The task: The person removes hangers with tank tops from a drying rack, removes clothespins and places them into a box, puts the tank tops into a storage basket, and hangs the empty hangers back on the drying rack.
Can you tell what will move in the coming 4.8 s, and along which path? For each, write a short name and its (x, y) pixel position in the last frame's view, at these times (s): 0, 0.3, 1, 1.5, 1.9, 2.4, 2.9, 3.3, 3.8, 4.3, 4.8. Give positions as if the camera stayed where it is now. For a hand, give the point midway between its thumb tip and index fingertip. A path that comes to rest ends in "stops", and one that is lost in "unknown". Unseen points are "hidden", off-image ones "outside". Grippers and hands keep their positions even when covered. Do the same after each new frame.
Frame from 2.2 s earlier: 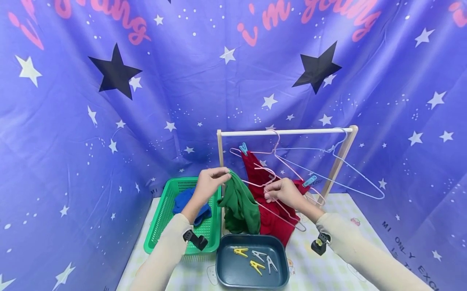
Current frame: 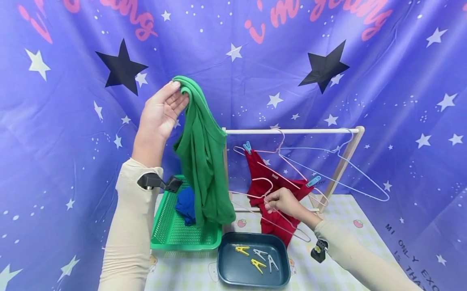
green tank top: (204, 158) (192, 157) (198, 182) (201, 192) (201, 199) (200, 205) (202, 214) (204, 216) (207, 218) stops
left hand: (183, 83) (172, 84) (185, 118) (193, 139) (192, 152) (185, 164) (198, 182) (208, 194) (210, 209) (211, 216) (211, 217)

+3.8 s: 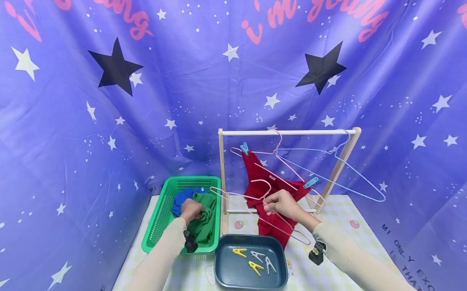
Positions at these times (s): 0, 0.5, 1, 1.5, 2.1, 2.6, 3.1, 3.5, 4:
green tank top: (204, 220) (205, 221) (205, 221) (204, 222) (204, 224) (193, 213) stops
pink wire hanger: (259, 209) (259, 209) (258, 209) (258, 209) (258, 208) (259, 208) (256, 206) (255, 200) (264, 174)
left hand: (207, 211) (207, 218) (208, 219) (213, 215) (218, 209) (224, 216) stops
right hand: (270, 207) (270, 208) (269, 208) (269, 208) (269, 207) (270, 207) (266, 204) (265, 197) (279, 172)

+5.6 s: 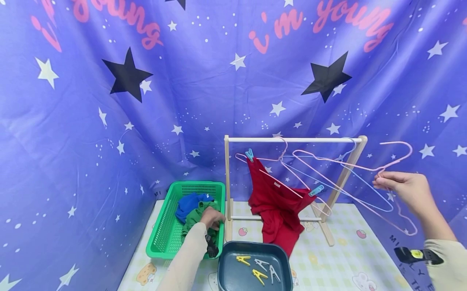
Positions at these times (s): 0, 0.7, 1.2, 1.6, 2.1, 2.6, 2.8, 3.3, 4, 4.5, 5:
pink wire hanger: (362, 180) (328, 172) (320, 171) (318, 175) stops
right hand: (383, 178) (342, 163) (332, 163) (331, 167) (331, 168) (330, 168) (329, 168) (330, 169) (329, 150) (306, 151) (293, 158)

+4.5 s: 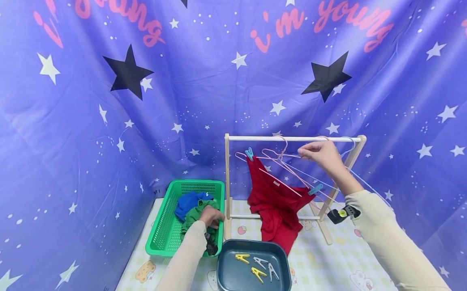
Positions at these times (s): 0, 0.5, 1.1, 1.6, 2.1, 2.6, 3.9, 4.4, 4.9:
pink wire hanger: (279, 171) (279, 171) (279, 171) (279, 171) (278, 172) (279, 171) (282, 172) (283, 182) (286, 190)
red tank top: (277, 205) (277, 205) (277, 205) (277, 205) (276, 205) (277, 205) (278, 205) (279, 210) (281, 214)
blue clothespin: (250, 154) (250, 154) (250, 154) (249, 153) (248, 153) (249, 153) (247, 157) (247, 170) (250, 178)
blue clothespin: (316, 188) (316, 188) (316, 188) (311, 193) (309, 194) (310, 193) (329, 184) (331, 190) (336, 195)
right hand: (306, 151) (293, 157) (290, 161) (287, 163) (286, 164) (287, 163) (290, 163) (291, 175) (296, 181)

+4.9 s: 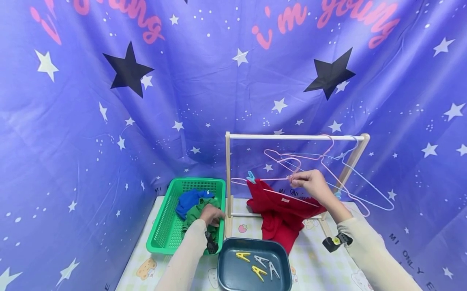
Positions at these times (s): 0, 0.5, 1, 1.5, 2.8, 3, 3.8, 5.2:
pink wire hanger: (287, 189) (288, 192) (286, 190) (282, 192) (276, 198) (274, 198) stops
blue clothespin: (251, 177) (252, 180) (249, 181) (244, 183) (239, 191) (237, 191) (235, 191) (230, 193)
blue clothespin: (338, 195) (339, 197) (335, 193) (330, 195) (323, 201) (321, 200) (316, 198) (317, 200)
left hand: (227, 218) (228, 218) (228, 219) (228, 218) (234, 192) (240, 192) (241, 188) (235, 189)
right hand: (297, 180) (299, 183) (295, 183) (290, 185) (284, 191) (282, 191) stops

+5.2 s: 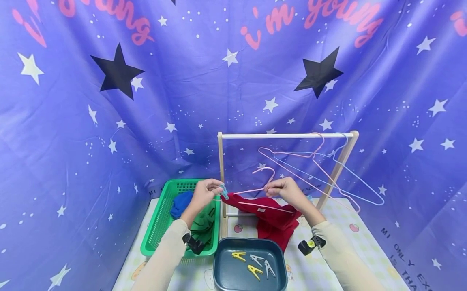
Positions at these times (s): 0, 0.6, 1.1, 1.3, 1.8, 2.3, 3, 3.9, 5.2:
blue clothespin: (224, 193) (224, 195) (222, 195) (222, 195) (222, 194) (219, 194) (220, 193) (234, 209) hidden
left hand: (229, 188) (228, 189) (227, 189) (226, 189) (226, 188) (223, 186) (224, 186) (240, 205) (251, 253)

